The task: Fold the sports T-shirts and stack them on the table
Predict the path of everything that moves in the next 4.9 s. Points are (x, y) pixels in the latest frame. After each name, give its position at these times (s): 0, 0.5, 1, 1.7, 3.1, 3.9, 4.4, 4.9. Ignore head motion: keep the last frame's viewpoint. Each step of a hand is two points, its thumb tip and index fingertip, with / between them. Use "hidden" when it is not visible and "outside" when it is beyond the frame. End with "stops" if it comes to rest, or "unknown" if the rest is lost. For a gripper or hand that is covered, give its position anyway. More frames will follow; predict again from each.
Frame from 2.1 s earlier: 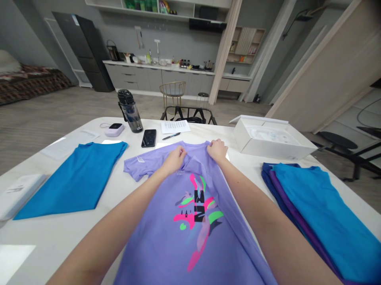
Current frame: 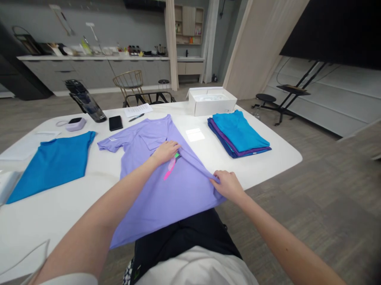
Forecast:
lavender T-shirt with neon print: (164, 174) (163, 173) (157, 173) (159, 170) (159, 161) (153, 157) (166, 161) (167, 161)
left hand: (175, 151)/(180, 149) (173, 147)/(176, 148) (172, 168)/(175, 160) (146, 137)/(146, 133) (121, 133)/(119, 132) (106, 116)/(107, 120) (157, 121)/(157, 118) (147, 121)/(147, 122)
right hand: (212, 179)/(214, 178) (208, 196)/(207, 194) (185, 212)/(188, 209) (177, 150)/(179, 151) (154, 118)/(154, 118) (134, 121)/(133, 121) (168, 114)/(169, 119) (169, 119)/(172, 121)

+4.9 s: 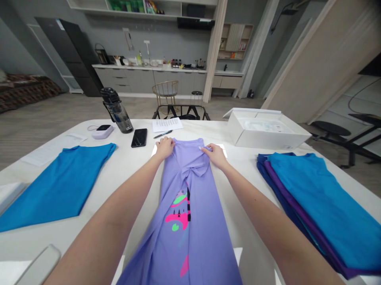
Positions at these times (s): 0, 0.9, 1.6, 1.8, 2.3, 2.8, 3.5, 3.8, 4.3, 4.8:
lavender T-shirt with neon print: (188, 210) (184, 216) (188, 221) (187, 221) (185, 233) (187, 247) (190, 262) (195, 260) (193, 259) (197, 259)
left hand: (174, 143)/(174, 144) (185, 160)/(184, 153) (186, 162)/(184, 154) (185, 161)/(184, 156) (178, 199)/(177, 186) (160, 246)/(155, 237) outside outside outside outside
right hand: (202, 148)/(205, 151) (194, 168)/(194, 165) (195, 177)/(195, 166) (195, 177)/(196, 166) (196, 177)/(198, 166) (182, 210)/(175, 201) (181, 225)/(178, 221) (200, 226)/(195, 220) outside/(188, 270) outside

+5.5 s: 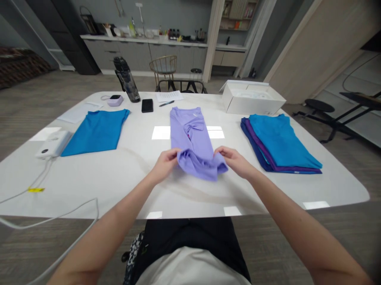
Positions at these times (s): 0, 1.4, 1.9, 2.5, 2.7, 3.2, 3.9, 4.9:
lavender T-shirt with neon print: (193, 142) (190, 131) (190, 134) (191, 131) (190, 131) (187, 128) (189, 128) (189, 151)
left hand: (184, 157)/(187, 157) (179, 107)/(177, 106) (185, 112)/(185, 110) (191, 124)/(190, 119) (190, 124)/(189, 119) (190, 128)/(194, 124) (177, 145)/(175, 136) (165, 176)/(168, 175)
right hand: (215, 158)/(213, 158) (197, 109)/(198, 110) (190, 110)/(189, 106) (191, 113)/(194, 109) (191, 117)/(191, 113) (195, 134)/(197, 128) (208, 138)/(209, 135) (213, 177)/(218, 176)

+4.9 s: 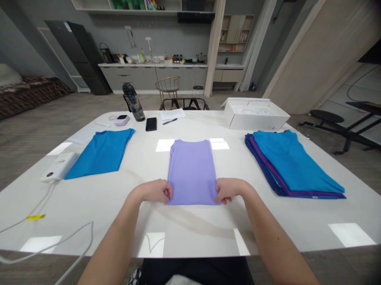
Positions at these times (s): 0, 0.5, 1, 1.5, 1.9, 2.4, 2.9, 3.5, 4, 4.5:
lavender T-shirt with neon print: (192, 172) (192, 175) (192, 174) (237, 181) (361, 197) (286, 167) (294, 163) stops
left hand: (166, 202)/(170, 201) (173, 159)/(170, 154) (181, 148)/(179, 148) (224, 155)/(222, 152) (332, 150)/(329, 147) (263, 136)/(259, 130) (267, 157)/(274, 157) (172, 160)/(175, 157) (104, 148)/(102, 146) (100, 143)/(102, 144)
right hand: (218, 203)/(224, 202) (211, 161)/(214, 158) (202, 149)/(204, 147) (276, 170)/(277, 165) outside (297, 142)/(302, 139) (282, 156)/(277, 154) (185, 165)/(184, 166) (134, 159)/(135, 161) (134, 157)/(136, 160)

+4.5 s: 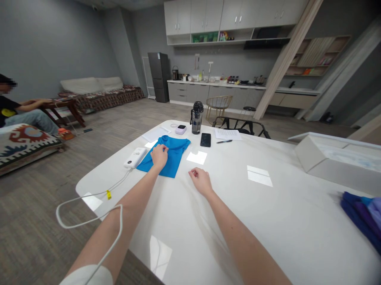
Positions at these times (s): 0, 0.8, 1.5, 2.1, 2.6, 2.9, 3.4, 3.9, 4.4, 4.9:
blue T-shirt with white print: (165, 156) (244, 206) (230, 195) (246, 214) (254, 218) (258, 222) (272, 229) (271, 240) (271, 250) (265, 242)
left hand: (167, 148)/(167, 150) (271, 245)/(268, 247) (226, 182)/(219, 173) (237, 186)/(229, 175) (259, 198)/(253, 185) (261, 198)/(256, 185) (262, 187)/(262, 184) (239, 180)/(237, 174) (253, 191)/(254, 191) (249, 206)/(241, 191)
right hand: (190, 172)/(191, 174) (265, 228)/(261, 214) (255, 216)/(247, 207) outside (264, 256)/(264, 248) (262, 272)/(262, 267) (273, 282)/outside (257, 220)/(258, 209) (258, 217)/(255, 214) (254, 209)/(253, 204)

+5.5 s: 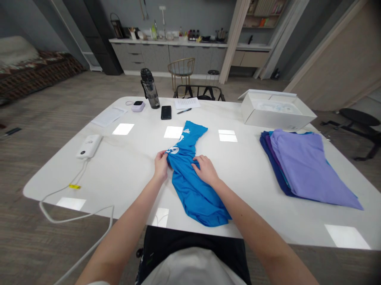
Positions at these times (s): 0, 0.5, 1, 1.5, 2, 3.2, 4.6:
blue T-shirt with white print: (192, 173) (194, 175) (189, 175) (191, 176) (194, 173) (198, 171) (205, 162)
left hand: (168, 153)/(168, 152) (190, 150)/(190, 151) (155, 145)/(155, 142) (177, 139)/(177, 140) (159, 134)/(158, 134) (175, 145)/(174, 139) (204, 143)/(204, 139)
right hand: (193, 164)/(193, 161) (193, 164)/(192, 166) (180, 151)/(184, 145) (190, 147)/(192, 147) (212, 150)/(213, 153) (234, 146)/(233, 141) (217, 127)/(223, 123)

